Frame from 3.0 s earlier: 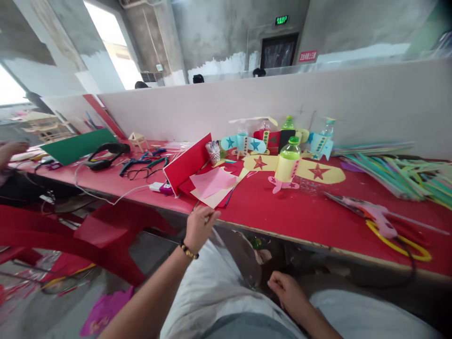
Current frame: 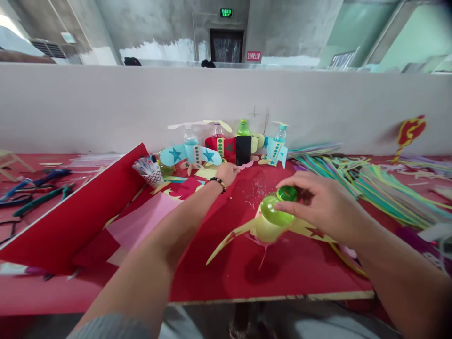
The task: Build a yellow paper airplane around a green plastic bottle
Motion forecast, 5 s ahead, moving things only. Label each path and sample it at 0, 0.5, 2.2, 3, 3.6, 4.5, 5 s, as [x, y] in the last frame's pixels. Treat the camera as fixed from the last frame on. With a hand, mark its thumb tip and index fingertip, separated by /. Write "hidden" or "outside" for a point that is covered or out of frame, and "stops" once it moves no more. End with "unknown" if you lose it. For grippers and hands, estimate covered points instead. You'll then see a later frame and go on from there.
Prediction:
pink paper propeller: [244, 167] [193, 235] [240, 330] [231, 310] stops
pink hot glue gun: [350, 253] [350, 253] hidden [272, 324] [266, 317] [265, 310] [272, 312]
left hand: [241, 170]/[239, 169] [175, 256]/[174, 231] outside [228, 326]/[219, 336] stops
right hand: [275, 203]/[278, 193] [280, 195]/[284, 176] unknown

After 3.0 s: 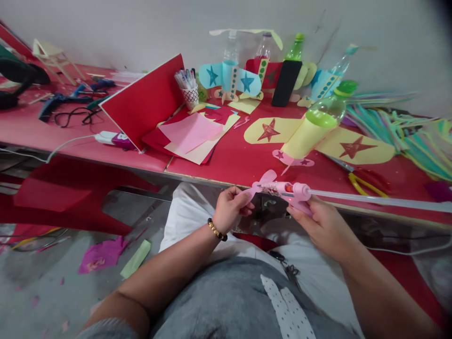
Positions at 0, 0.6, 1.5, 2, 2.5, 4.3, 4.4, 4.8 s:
pink paper propeller: [256, 187] [255, 187] [256, 188] [256, 187] [256, 187] [249, 182] [251, 180] [271, 160]
pink hot glue gun: [290, 191] [285, 188] [285, 185] [291, 186] [290, 185] [408, 190] [399, 188] [382, 176]
left hand: [254, 191]/[244, 199] [253, 192]/[244, 200] [253, 193]/[244, 200] [253, 192]/[244, 200] [254, 192]/[244, 200] [239, 191]/[229, 200] [240, 189]/[229, 199] [256, 170]/[242, 180]
right hand: [289, 206]/[287, 206] [285, 203]/[280, 193] [287, 199]/[281, 188] [294, 202]/[291, 198] [292, 200]/[287, 193] [395, 196]/[390, 203] [392, 194]/[385, 201] [381, 178]/[380, 180]

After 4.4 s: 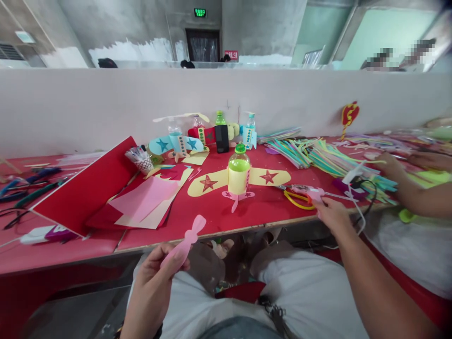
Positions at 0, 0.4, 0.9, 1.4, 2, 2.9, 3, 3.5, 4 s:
pink paper propeller: [191, 236] [194, 219] [232, 163] [238, 140] stops
pink hot glue gun: [314, 194] [303, 188] [305, 181] [310, 163] stops
left hand: [184, 249]/[178, 262] [187, 229]/[181, 241] [218, 167]/[210, 169] [231, 143]/[221, 143] [229, 146]/[226, 147] [229, 147]/[226, 148] stops
right hand: [313, 200]/[314, 206] [303, 190]/[306, 190] [268, 158]/[260, 140] [253, 145]/[248, 140] [254, 141]/[245, 143] [254, 152]/[239, 144] [254, 151]/[240, 145] [251, 154]/[236, 144] [249, 154]/[235, 145]

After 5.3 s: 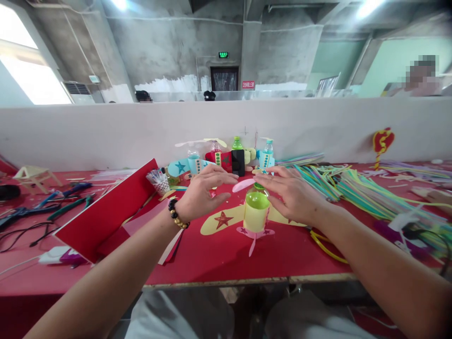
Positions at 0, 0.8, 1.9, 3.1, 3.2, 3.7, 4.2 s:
pink paper propeller: [254, 182] [263, 180] [265, 178] [263, 176] [263, 177] [264, 177] [260, 175]
left hand: [232, 192]/[240, 183] [263, 194]/[266, 167] [266, 191]/[268, 169] [260, 185]/[264, 175] [260, 185]/[264, 175] [260, 185]/[264, 175] [257, 187]/[255, 158]
right hand: [270, 193]/[253, 178] [311, 199]/[302, 177] unknown

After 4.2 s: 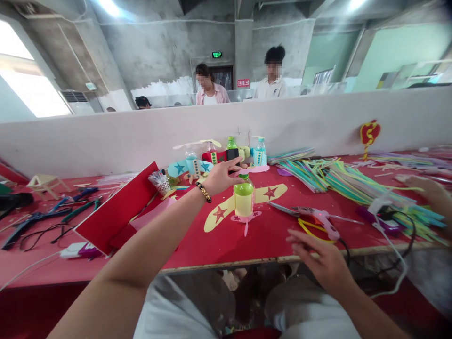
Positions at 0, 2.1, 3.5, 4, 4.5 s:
clear bottle airplane with blue wings and teal cap: [259, 156] [259, 156] [260, 158] [275, 145] [326, 191]
left hand: [245, 181]/[243, 156] [195, 262]/[195, 266] unknown

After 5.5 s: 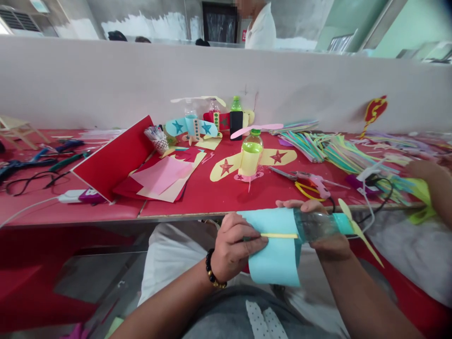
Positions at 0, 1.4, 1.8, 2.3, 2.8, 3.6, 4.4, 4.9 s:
green bottle airplane with yellow paper wings: [250, 158] [242, 157] [241, 158] stops
pink paper propeller: [256, 127] [243, 134] [244, 135] [248, 135] [248, 135] [247, 134] [243, 130] [242, 128]
clear bottle airplane with blue wings and teal cap: [281, 235] [286, 209] [285, 211] [290, 221] [292, 221] [283, 228] [286, 201] [279, 157]
left hand: [260, 246]/[273, 243] [242, 122]/[250, 128] [241, 132]/[251, 129] [249, 133]/[252, 128] [246, 132]/[250, 127] [245, 136]/[249, 126] [219, 162]/[218, 162] [240, 136]/[250, 119]
right hand: [316, 246]/[306, 212] [313, 234]/[301, 204] [311, 229]/[296, 202] [290, 224]/[283, 210] [290, 212]/[286, 201] [281, 202]/[275, 203] [292, 183]/[286, 178] [283, 149]/[285, 140]

